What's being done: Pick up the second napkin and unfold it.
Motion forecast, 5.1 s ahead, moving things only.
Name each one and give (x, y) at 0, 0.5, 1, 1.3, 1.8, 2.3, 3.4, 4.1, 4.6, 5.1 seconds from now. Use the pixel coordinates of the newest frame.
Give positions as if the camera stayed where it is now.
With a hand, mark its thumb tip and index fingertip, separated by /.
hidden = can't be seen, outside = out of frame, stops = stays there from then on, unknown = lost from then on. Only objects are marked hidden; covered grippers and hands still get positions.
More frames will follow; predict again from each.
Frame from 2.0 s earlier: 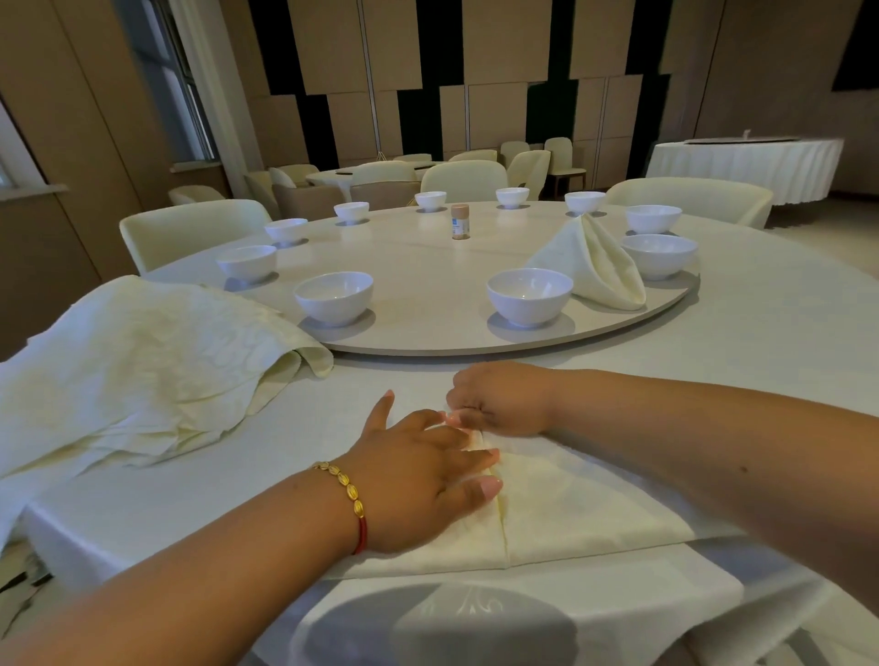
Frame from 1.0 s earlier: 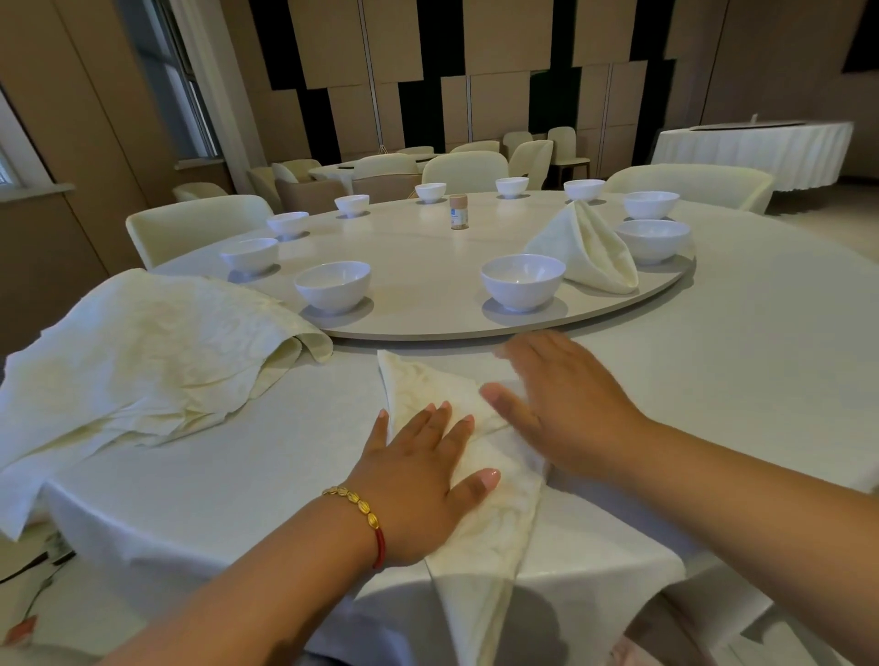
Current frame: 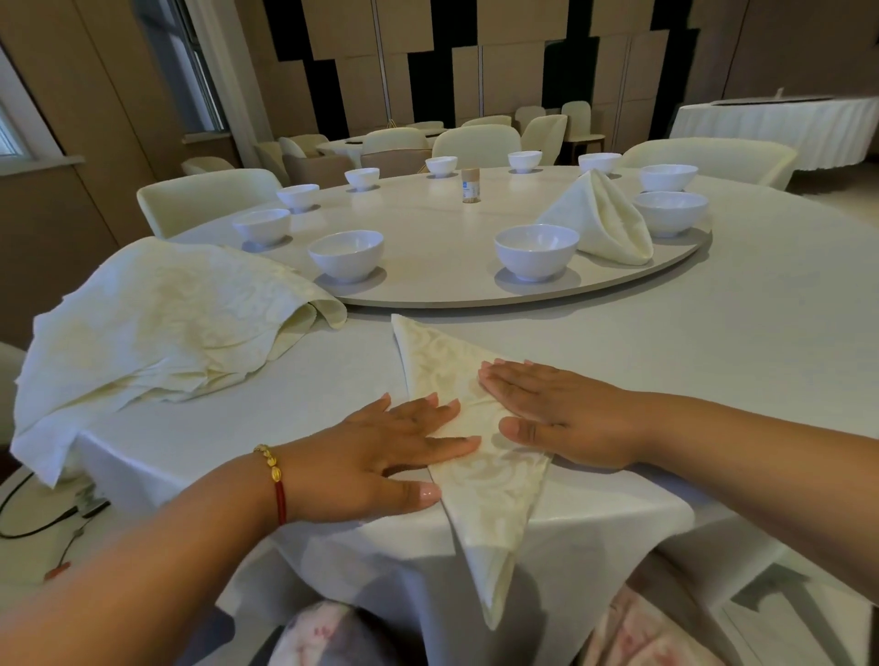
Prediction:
cream cloth napkin: (474, 446) (486, 406) (461, 357) (458, 366) (450, 368) (456, 370) (440, 382) (435, 368) (454, 366) (446, 360)
left hand: (444, 489)/(485, 437) (457, 404)/(464, 413) (410, 346)/(412, 382) (406, 350)/(408, 375) (398, 357)/(395, 362) (461, 367)/(432, 326) (425, 351)/(422, 322) (434, 389)/(425, 341) (434, 389)/(424, 338) (434, 419)/(438, 390)
right hand: (500, 428)/(476, 371) (508, 375)/(470, 392) (503, 359)/(520, 372) (491, 345)/(512, 368) (482, 336)/(506, 355) (483, 335)/(497, 348) (445, 381)/(440, 350) (461, 399)/(443, 354) (494, 404)/(480, 326) (476, 426)/(458, 366)

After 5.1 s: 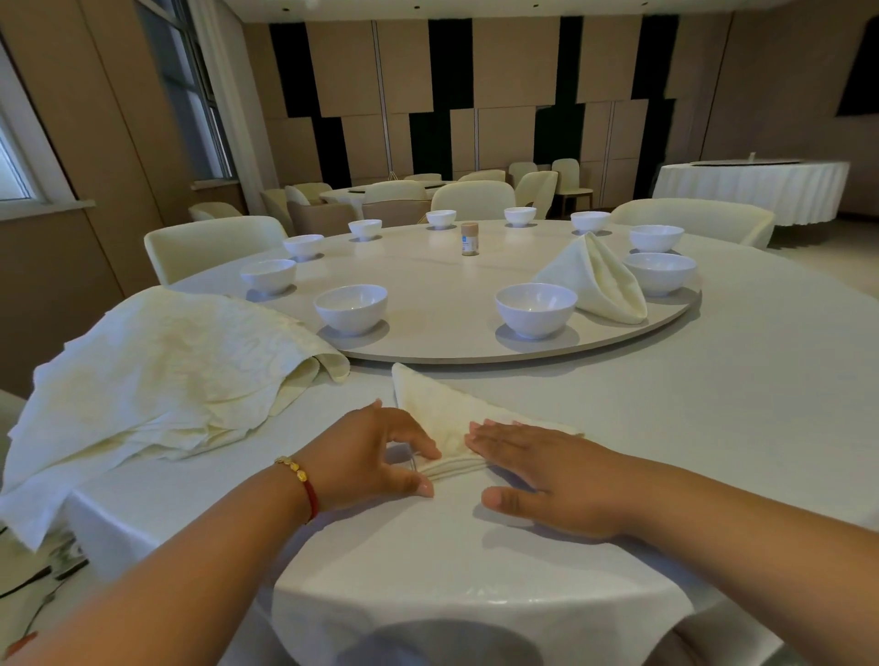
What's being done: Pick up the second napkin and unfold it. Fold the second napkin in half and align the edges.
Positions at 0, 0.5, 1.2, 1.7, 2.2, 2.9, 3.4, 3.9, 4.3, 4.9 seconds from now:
cream cloth napkin: (450, 423) (448, 407) (469, 300) (450, 293) (465, 285) (492, 281) (492, 279) (568, 276) stops
left hand: (439, 484)/(442, 453) (437, 409)/(432, 425) (407, 334)/(404, 346) (433, 339)/(421, 370) (460, 282)/(465, 283) (482, 287)/(492, 311) (464, 303)/(454, 325) (474, 334)/(461, 354) (437, 323)/(440, 357) (421, 365)/(417, 345)
right hand: (482, 496)/(462, 428) (446, 445)/(461, 414) (482, 270)/(497, 287) (469, 269)/(475, 271) (466, 292)/(505, 278) (505, 288)/(509, 310) (508, 275)/(508, 292) (512, 285)/(503, 311) (494, 299)/(497, 340) (439, 365)/(436, 348)

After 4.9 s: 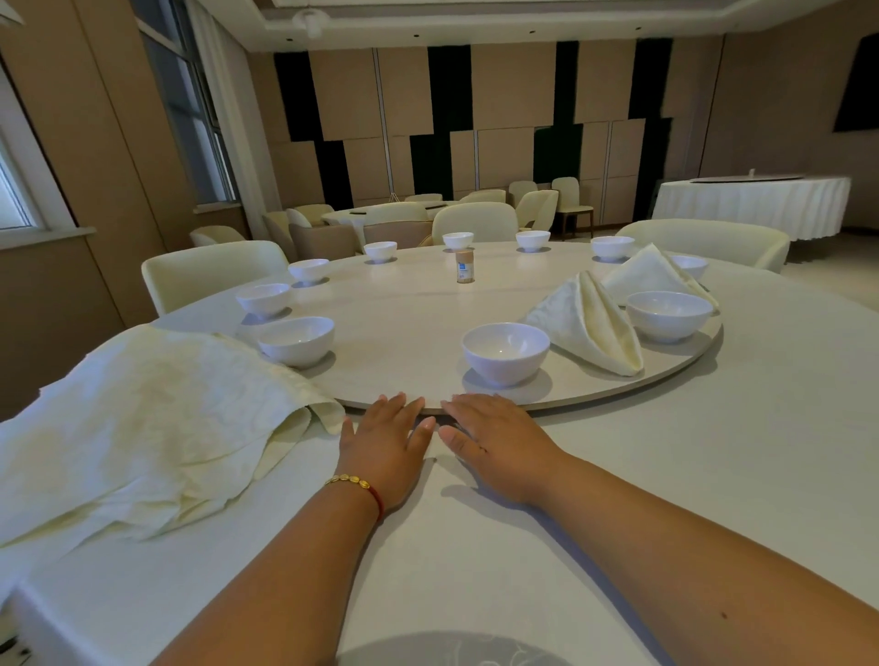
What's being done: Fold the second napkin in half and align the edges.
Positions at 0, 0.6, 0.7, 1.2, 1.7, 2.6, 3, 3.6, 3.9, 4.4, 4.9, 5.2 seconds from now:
cream patterned cloth napkin: (162, 422) (162, 422) (162, 422) (161, 419) (182, 432) (453, 573) (439, 557) (478, 539) (482, 521) (481, 467) (405, 409) (441, 433)
left hand: (424, 418)/(419, 393) (240, 430)/(219, 423) (209, 441)/(177, 437) (190, 450)/(181, 468) (295, 436)/(274, 457) (413, 625)/(409, 602) outside outside (431, 599)/(428, 612) (352, 529)/(340, 542) (317, 336)/(315, 325) (373, 412)/(375, 414)
right hand: (445, 428)/(440, 398) (448, 432)/(458, 402) (447, 430)/(458, 401) (453, 431)/(457, 399) (465, 408)/(467, 381) outside/(438, 588) outside/(507, 648) outside outside/(632, 662) (508, 394)/(529, 405) (442, 296)/(449, 266) (417, 370)/(422, 353)

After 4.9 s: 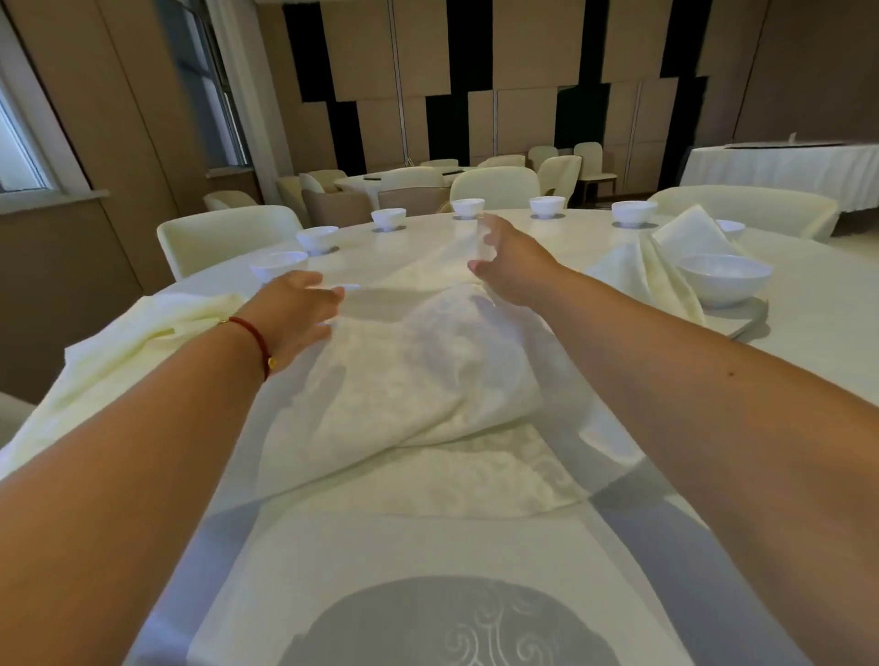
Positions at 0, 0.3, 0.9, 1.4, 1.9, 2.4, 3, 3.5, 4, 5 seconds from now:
cream patterned cloth napkin: (426, 378) (464, 405) (497, 389) (512, 450) (517, 469) (559, 637) (519, 614) (483, 569) (470, 557) (486, 545)
left hand: (341, 299)/(338, 287) (401, 378)/(403, 380) (341, 439)/(334, 454) (442, 549)/(430, 519) (525, 630)/(502, 629) outside (435, 513)/(393, 527) (398, 447)/(371, 463) (390, 437)/(353, 442) (395, 422)/(374, 441)
right hand: (472, 258)/(480, 226) (448, 336)/(452, 317) (447, 490)/(464, 488) (566, 644)/(535, 594) outside/(570, 616) outside (546, 464)/(582, 480) (495, 415)/(519, 420) (487, 405)/(509, 401) (556, 412)/(587, 428)

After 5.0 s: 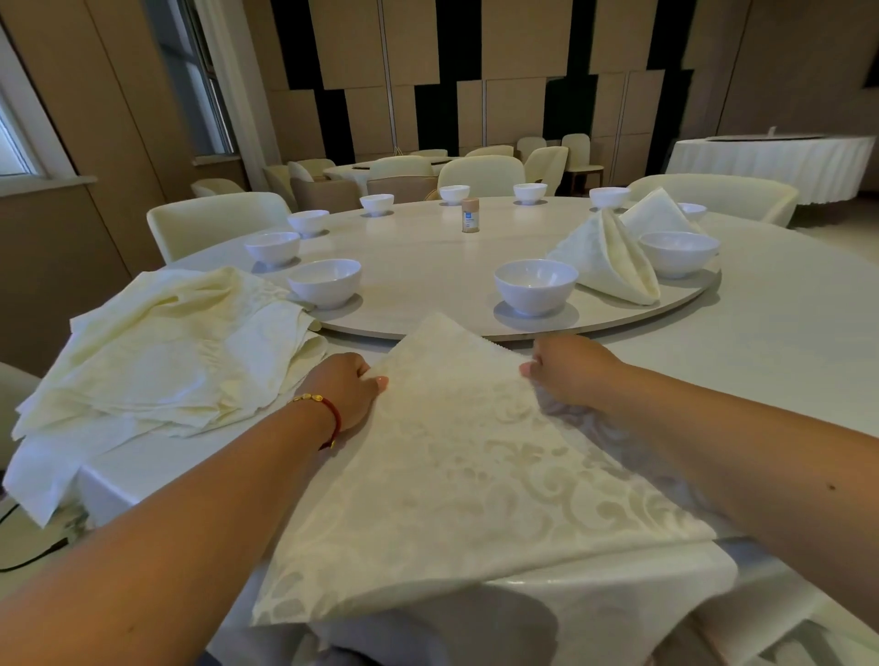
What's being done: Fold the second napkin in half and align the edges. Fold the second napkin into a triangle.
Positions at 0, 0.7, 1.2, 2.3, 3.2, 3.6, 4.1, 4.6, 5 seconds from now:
cream patterned cloth napkin: (460, 474) (460, 420) (449, 413) (451, 423) (449, 428) (430, 433) (446, 475) (469, 455) (470, 456)
left hand: (381, 372)/(362, 388) (401, 345)/(382, 346) (477, 457)/(466, 404) (338, 472)/(340, 415) (150, 503)/(174, 494) (218, 333)/(210, 326) (340, 372)/(310, 388) (381, 368)/(347, 373) (387, 367)/(354, 380)
right hand: (523, 363)/(549, 375) (477, 419)/(478, 378) (479, 412)/(477, 376) (523, 437)/(533, 374) (321, 565)/(341, 501) (343, 501)/(376, 522) (404, 399)/(419, 407) (427, 412)/(418, 393) (425, 415)/(416, 396)

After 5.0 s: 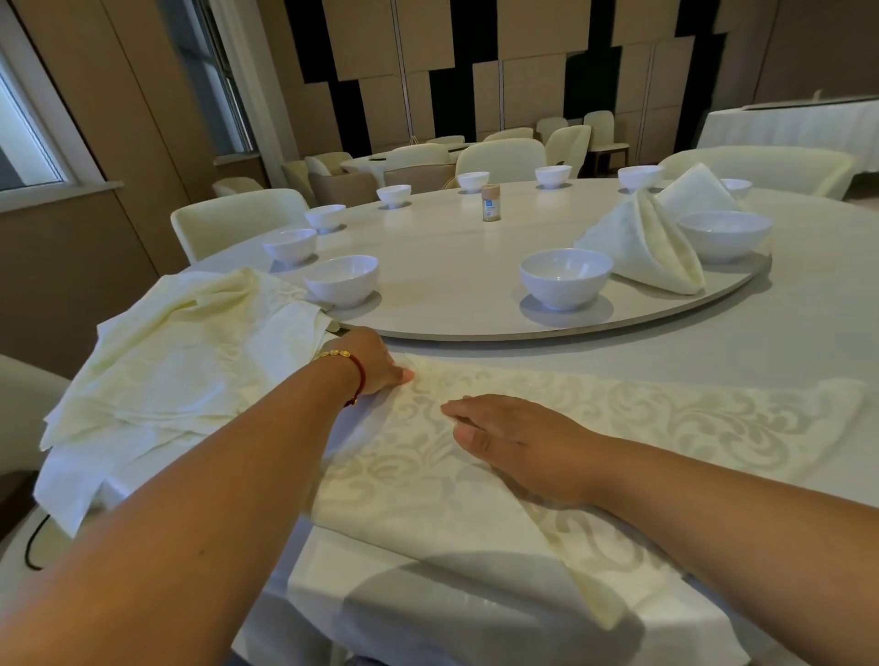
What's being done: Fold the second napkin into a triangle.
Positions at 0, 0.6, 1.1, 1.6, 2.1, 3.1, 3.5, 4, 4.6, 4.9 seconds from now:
cream patterned cloth napkin: (501, 467) (509, 469) (524, 459) (530, 474) (537, 469) (496, 468) (476, 482) (475, 486) (471, 472) (468, 468)
left hand: (410, 370)/(376, 385) (406, 367)/(407, 375) (400, 368)/(408, 374) (445, 402)/(413, 370) (446, 403)/(414, 371) (410, 386)/(413, 373) (409, 388)/(410, 376) (416, 398)/(412, 373) (416, 401)/(369, 403) (413, 402)/(383, 409)
right hand: (453, 427)/(441, 403) (436, 446)/(422, 414) (501, 609)/(425, 552) (530, 388)/(534, 363) (620, 393)/(658, 379) (509, 316)/(504, 326) (445, 368)/(460, 376) (465, 372)/(458, 368) (458, 382)/(487, 364) (453, 380)/(480, 357)

